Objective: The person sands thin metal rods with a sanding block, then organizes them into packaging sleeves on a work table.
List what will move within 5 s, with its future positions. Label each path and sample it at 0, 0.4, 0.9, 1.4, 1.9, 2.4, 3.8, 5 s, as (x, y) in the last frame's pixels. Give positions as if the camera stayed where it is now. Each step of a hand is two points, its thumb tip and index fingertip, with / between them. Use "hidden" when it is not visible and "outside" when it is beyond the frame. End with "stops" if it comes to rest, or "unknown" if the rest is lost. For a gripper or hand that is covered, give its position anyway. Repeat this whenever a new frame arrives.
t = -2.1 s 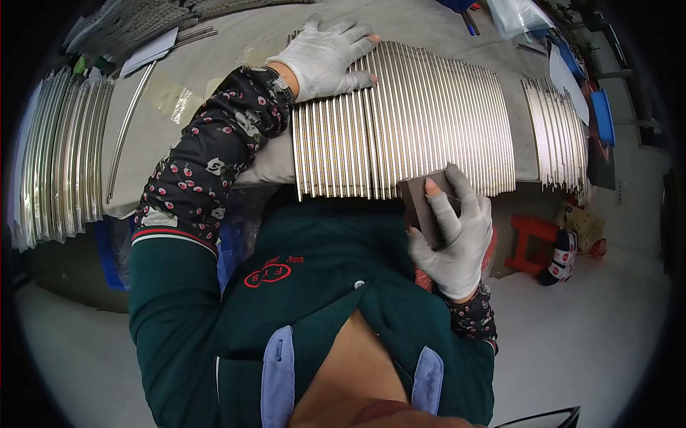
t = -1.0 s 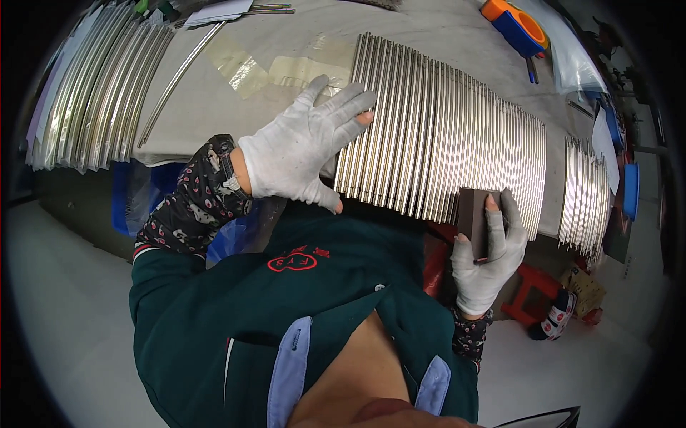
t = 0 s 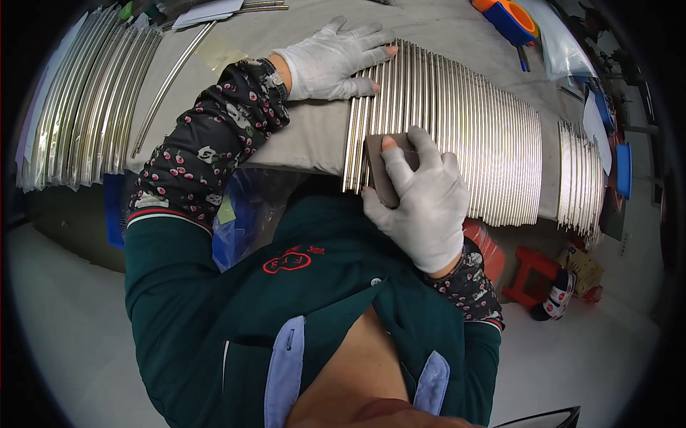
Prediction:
dark brown sanding block: (392, 168) (449, 209) (414, 198) (416, 198) (385, 199) (373, 200) (387, 202) (479, 143)
left hand: (376, 90)/(396, 48) (371, 89)/(386, 46) (379, 91)/(396, 46) (369, 90)/(386, 40) (374, 82)/(390, 37) (378, 90)/(392, 41) (376, 91)/(390, 43) (362, 92)/(379, 44)
right hand: (379, 188)/(396, 139) (429, 227)/(455, 182) (397, 219)/(413, 171) (398, 217)/(415, 170) (367, 227)/(381, 169) (359, 222)/(366, 173) (373, 231)/(381, 179) (446, 165)/(485, 133)

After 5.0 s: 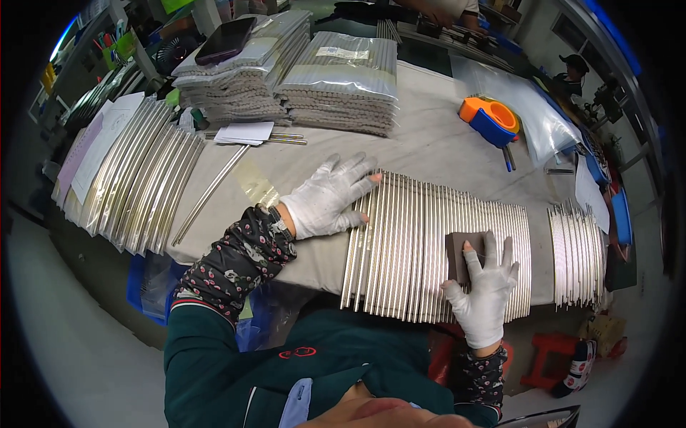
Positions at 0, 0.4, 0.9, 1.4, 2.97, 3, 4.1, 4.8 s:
left hand: (364, 221)/(377, 175) (372, 231)/(382, 187) (380, 233)/(390, 189) unknown
right hand: (435, 282)/(474, 244) (426, 186)/(437, 149) (407, 103)/(410, 92) (409, 100)/(408, 93) (402, 102)/(413, 91) (402, 102)/(413, 91) (389, 102)/(409, 83) (381, 100)/(404, 80)

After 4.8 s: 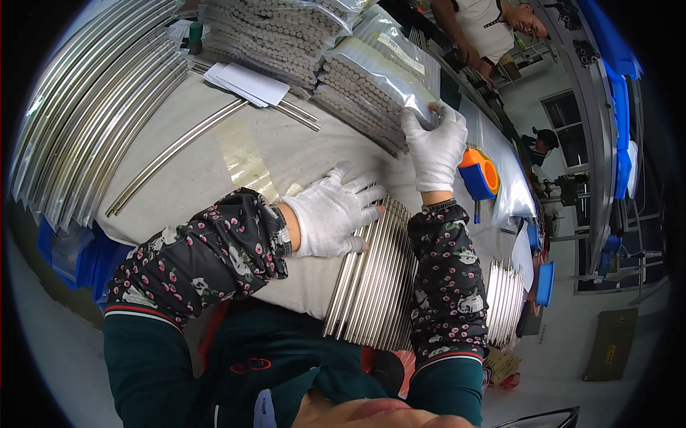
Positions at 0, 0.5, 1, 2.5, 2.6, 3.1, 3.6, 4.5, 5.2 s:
right hand: (406, 113)/(434, 106) (402, 110)/(435, 102) (397, 106)/(428, 98) (383, 97)/(413, 87) (383, 97)/(413, 86) (379, 95)/(410, 86) (374, 93)/(407, 84) (368, 90)/(402, 80) (358, 85)/(396, 73)

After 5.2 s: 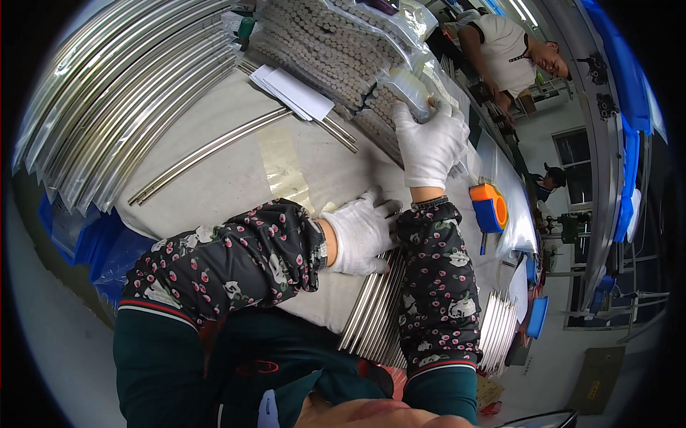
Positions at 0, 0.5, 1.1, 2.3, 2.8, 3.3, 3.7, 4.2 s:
dark brown sanding block: hidden hidden hidden hidden hidden (426, 297) (458, 286) (485, 262)
wide row of thin metal rods: (391, 304) (391, 304) (391, 304) (391, 304) (391, 304) (419, 301) (415, 288) (415, 291)
clear plastic pack of sleeved rods: (423, 78) (424, 75) (428, 78) (419, 115) stops
left hand: (385, 267)/(390, 243) (385, 265)/(389, 242) (383, 264)/(385, 242) (386, 258)/(374, 238) (377, 264)/(392, 232) (369, 246)/(397, 217) (344, 314)/(388, 285) (345, 308)/(385, 281)
right hand: (399, 109)/(435, 102) (395, 102)/(432, 97) (389, 97)/(430, 93) (371, 131)/(406, 82) (397, 162)/(436, 122) (409, 307)/(443, 273) (445, 290)/(478, 272) (468, 258)/(497, 254)

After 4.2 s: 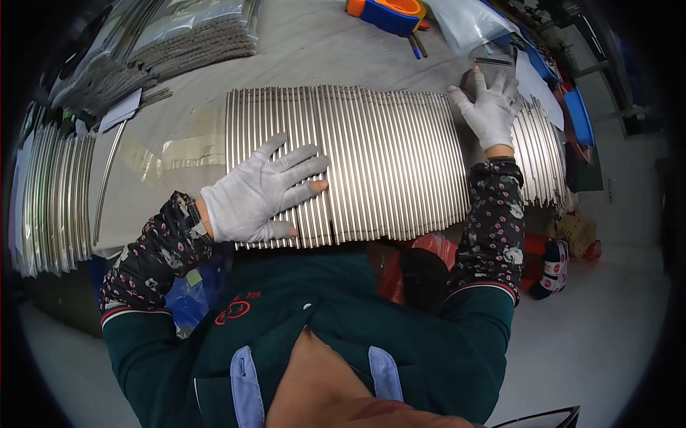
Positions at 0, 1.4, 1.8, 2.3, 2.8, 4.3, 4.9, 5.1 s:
dark brown sanding block: (475, 86) (467, 91) (467, 91) (467, 91) (467, 91) (434, 212) (399, 219) (400, 225)
wide row of thin metal rods: (348, 166) (330, 171) (321, 167) (326, 166) (332, 176) stops
left hand: (300, 237)/(330, 179) (249, 229)/(266, 167) (258, 218)/(276, 159) (269, 279)/(307, 218) (339, 187)/(366, 138) (351, 175)/(377, 137) stops
right hand: (446, 91)/(480, 67) (431, 171)/(451, 141) (363, 175)/(376, 128) (328, 278)/(314, 250) (401, 238)/(404, 229) (418, 224)/(441, 191) (382, 233)/(398, 196) (386, 237)/(398, 203)

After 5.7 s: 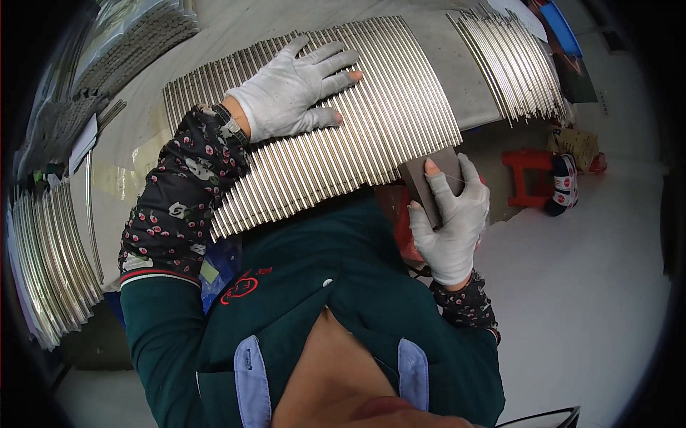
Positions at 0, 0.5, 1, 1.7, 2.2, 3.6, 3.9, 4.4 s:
dark brown sanding block: (434, 186) (413, 165) (417, 173) (410, 137) (446, 186) (486, 178) (476, 174) (482, 173)
wide row of thin metal rods: (313, 125) (312, 126) (311, 126) (314, 123) hidden (352, 109) stops
right hand: (414, 205)/(428, 162) (400, 182)/(406, 139) (405, 194)/(410, 152) (399, 153)/(406, 112) (428, 207)/(442, 165) (461, 192)/(481, 162) (449, 193)/(465, 160) (455, 192)/(472, 160)

